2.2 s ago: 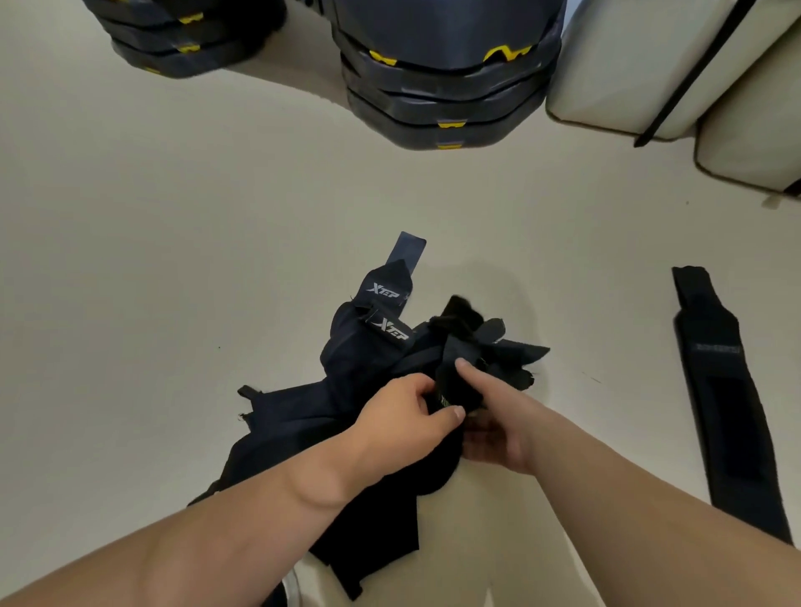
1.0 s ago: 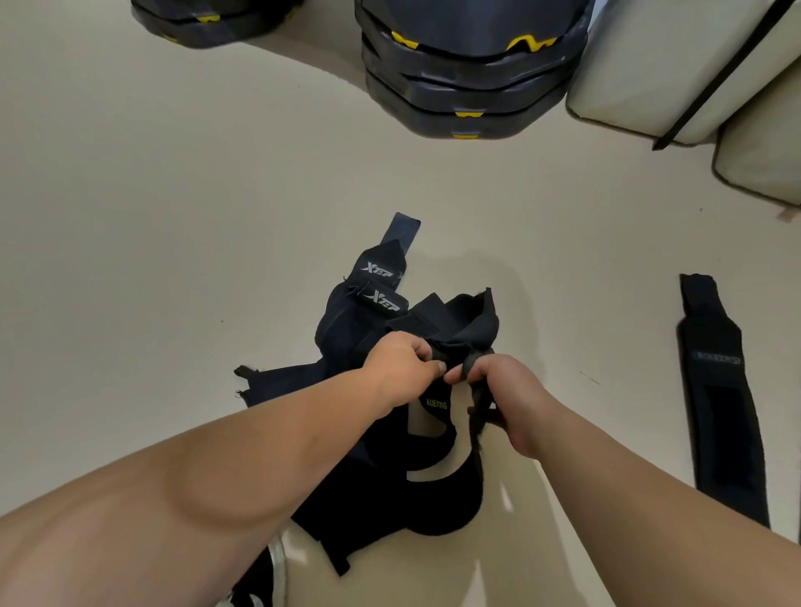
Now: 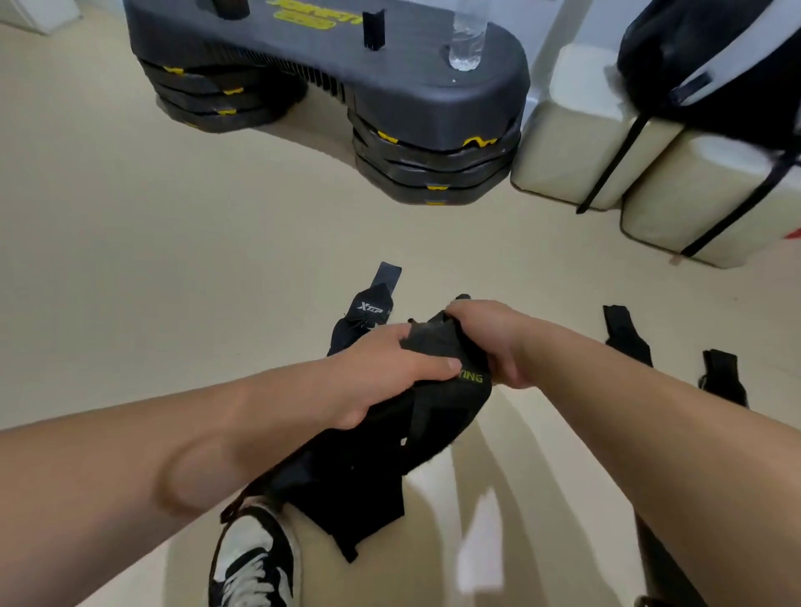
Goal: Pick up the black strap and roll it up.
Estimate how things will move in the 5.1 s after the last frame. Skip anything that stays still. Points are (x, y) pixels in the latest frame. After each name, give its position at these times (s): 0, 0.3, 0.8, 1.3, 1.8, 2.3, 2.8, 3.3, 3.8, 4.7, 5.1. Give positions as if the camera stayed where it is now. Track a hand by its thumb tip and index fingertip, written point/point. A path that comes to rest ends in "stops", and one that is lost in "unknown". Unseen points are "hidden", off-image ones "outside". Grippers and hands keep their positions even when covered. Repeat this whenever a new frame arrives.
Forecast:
black wrist straps with yellow XUEYING logo: (444, 394) (406, 370) hidden hidden outside hidden outside outside outside (790, 358) outside
left hand: (461, 366)/(452, 354) (446, 271)/(457, 250) unknown
right hand: (454, 320)/(440, 334) (431, 177)/(399, 217) unknown

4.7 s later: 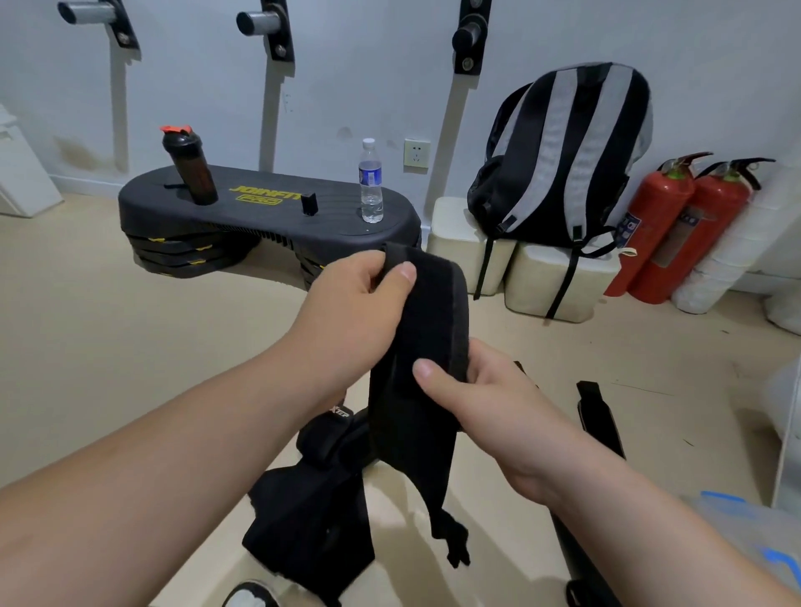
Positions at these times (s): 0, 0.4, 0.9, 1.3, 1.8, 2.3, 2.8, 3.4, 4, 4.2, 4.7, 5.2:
black wrist straps with yellow XUEYING logo: (419, 357) (469, 400) (487, 416) (491, 421) (452, 430) (486, 419) (485, 467) (525, 471) (526, 458) stops
black wrist straps with yellow XUEYING logo: hidden hidden hidden (390, 405) (390, 405) (390, 405) (390, 405) (390, 405) (387, 409) (377, 412) (395, 449) (406, 459)
left hand: (407, 261)/(412, 298) (470, 385)/(478, 368) (492, 404)/(476, 396) (479, 447)/(473, 440) (443, 406)/(437, 405) (471, 413)/(469, 419) (470, 499)/(468, 509) (462, 485)/(462, 491) (357, 425)/(360, 424) (362, 448)/(355, 435) (376, 451)/(377, 460) (396, 482)/(387, 469)
right hand: (421, 355)/(408, 345) (500, 315)/(483, 303) (493, 346)/(479, 341) (502, 350)/(496, 347) (465, 369)/(464, 357) (498, 371)/(502, 352) (470, 474)/(468, 459) (502, 484)/(508, 469) (413, 429)/(409, 437) (403, 431)/(404, 441) (418, 456)/(421, 461) (416, 466)/(429, 476)

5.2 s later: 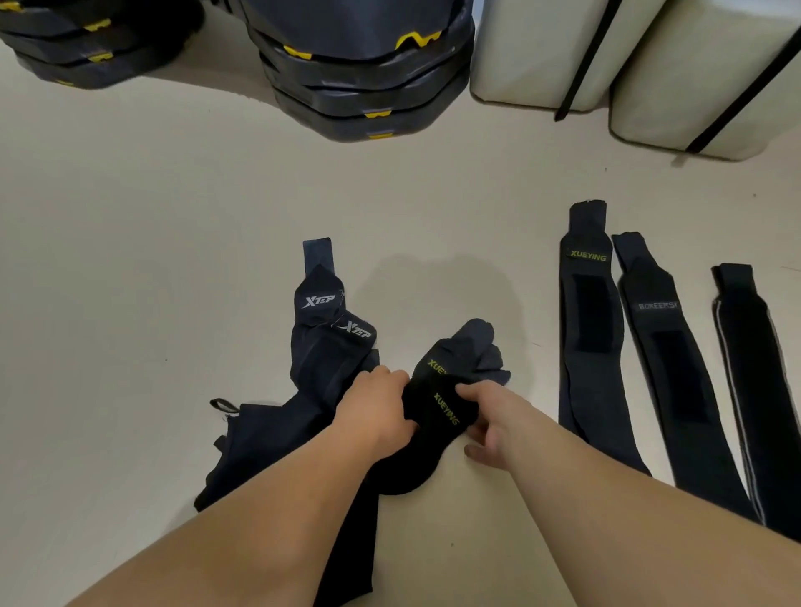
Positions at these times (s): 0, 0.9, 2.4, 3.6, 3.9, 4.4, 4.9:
left hand: (415, 418)/(403, 395) (434, 407)/(452, 399) outside outside unknown
right hand: (447, 394)/(466, 403) (441, 370)/(430, 376) unknown

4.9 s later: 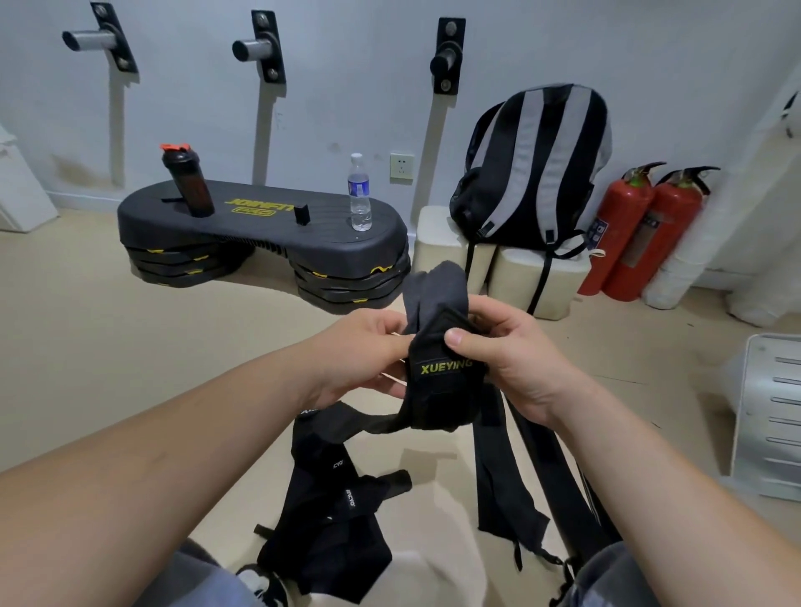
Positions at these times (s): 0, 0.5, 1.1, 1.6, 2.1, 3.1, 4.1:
black wrist straps with yellow XUEYING logo: (441, 388) (457, 406) (423, 393) (419, 407) (424, 387) (434, 385) (474, 369)
left hand: (434, 345)/(436, 349) (446, 336)/(459, 340) (414, 338)/(425, 357) (403, 343)/(421, 365) (407, 337)/(412, 350) (399, 332)/(428, 340) (464, 343)/(479, 362)
right hand: (447, 342)/(435, 309) (449, 333)/(450, 309) (449, 326)/(453, 335) (446, 326)/(449, 340) (448, 312)/(421, 336) (450, 307)/(423, 332) (503, 279)/(474, 298)

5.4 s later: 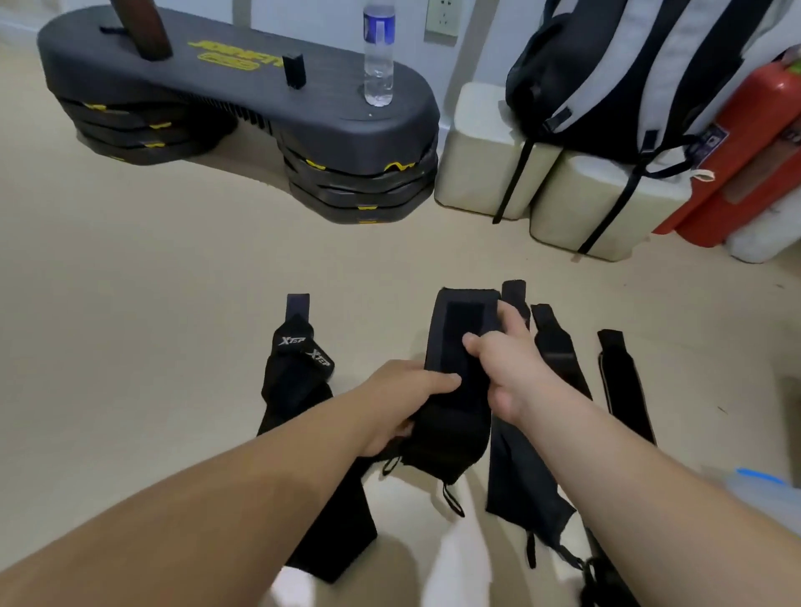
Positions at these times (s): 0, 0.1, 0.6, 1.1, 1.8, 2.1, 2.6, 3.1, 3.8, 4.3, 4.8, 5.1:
black wrist straps with yellow XUEYING logo: (456, 382) (457, 366) (456, 362) (445, 382) (468, 543) stops
black wrist straps with white MCYO logo: (340, 519) (340, 519) (340, 519) (340, 519) (323, 485) (321, 434) (354, 449) (342, 456) (335, 454) (350, 459) (331, 503) outside
left hand: (457, 386)/(457, 383) (469, 405)/(469, 403) (425, 464)/(435, 457) (362, 423)/(367, 420) (332, 488)/(327, 464) (364, 404)/(348, 400) (279, 396)/(272, 377) (323, 450)/(309, 433) (333, 437)/(336, 439) (325, 403)/(335, 431) (350, 353)/(363, 348) (376, 334)/(403, 320)
right hand: (468, 342)/(474, 301) (475, 328)/(480, 289) (459, 388)/(459, 359) (432, 432)/(439, 427) (353, 441)/(349, 473) (369, 380)/(343, 413) (382, 417)/(383, 417) (370, 432)/(360, 436) (355, 418)/(345, 431) (383, 404)/(377, 409) (378, 358)/(364, 363) (446, 361)/(408, 305)

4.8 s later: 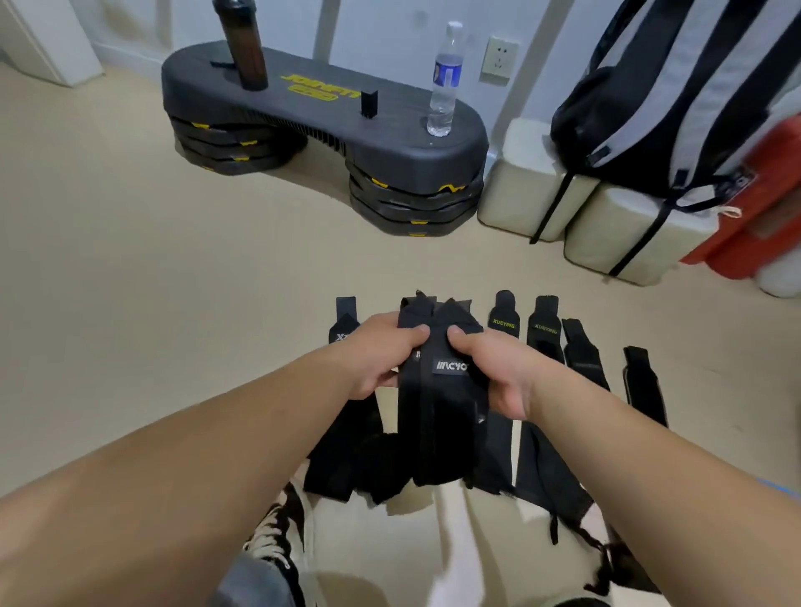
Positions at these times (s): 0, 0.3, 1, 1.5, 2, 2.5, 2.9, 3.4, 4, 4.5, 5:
black wrist straps with white MCYO logo: (442, 407) (477, 398) (590, 372) (596, 309) (584, 334) (591, 306) (573, 356) (600, 375) (577, 361) (537, 312) (564, 334)
left hand: (427, 330)/(436, 328) (478, 300)/(493, 294) (552, 201)/(575, 223) (589, 198)/(609, 216) (604, 196)/(615, 224) (576, 191)/(624, 209) (592, 227)/(626, 239) (596, 297)/(612, 323) (578, 235)/(600, 241) (512, 187)/(540, 174) (581, 286)/(584, 290)
right hand: (450, 334)/(436, 339) (518, 325)/(496, 285) (626, 231)/(621, 208) (649, 204)/(617, 192) (627, 210)/(625, 194) (622, 204)/(618, 156) (620, 202)/(637, 172) (659, 198)/(650, 169) (612, 205)/(534, 249) (510, 275)/(493, 277) (587, 218)/(579, 211)

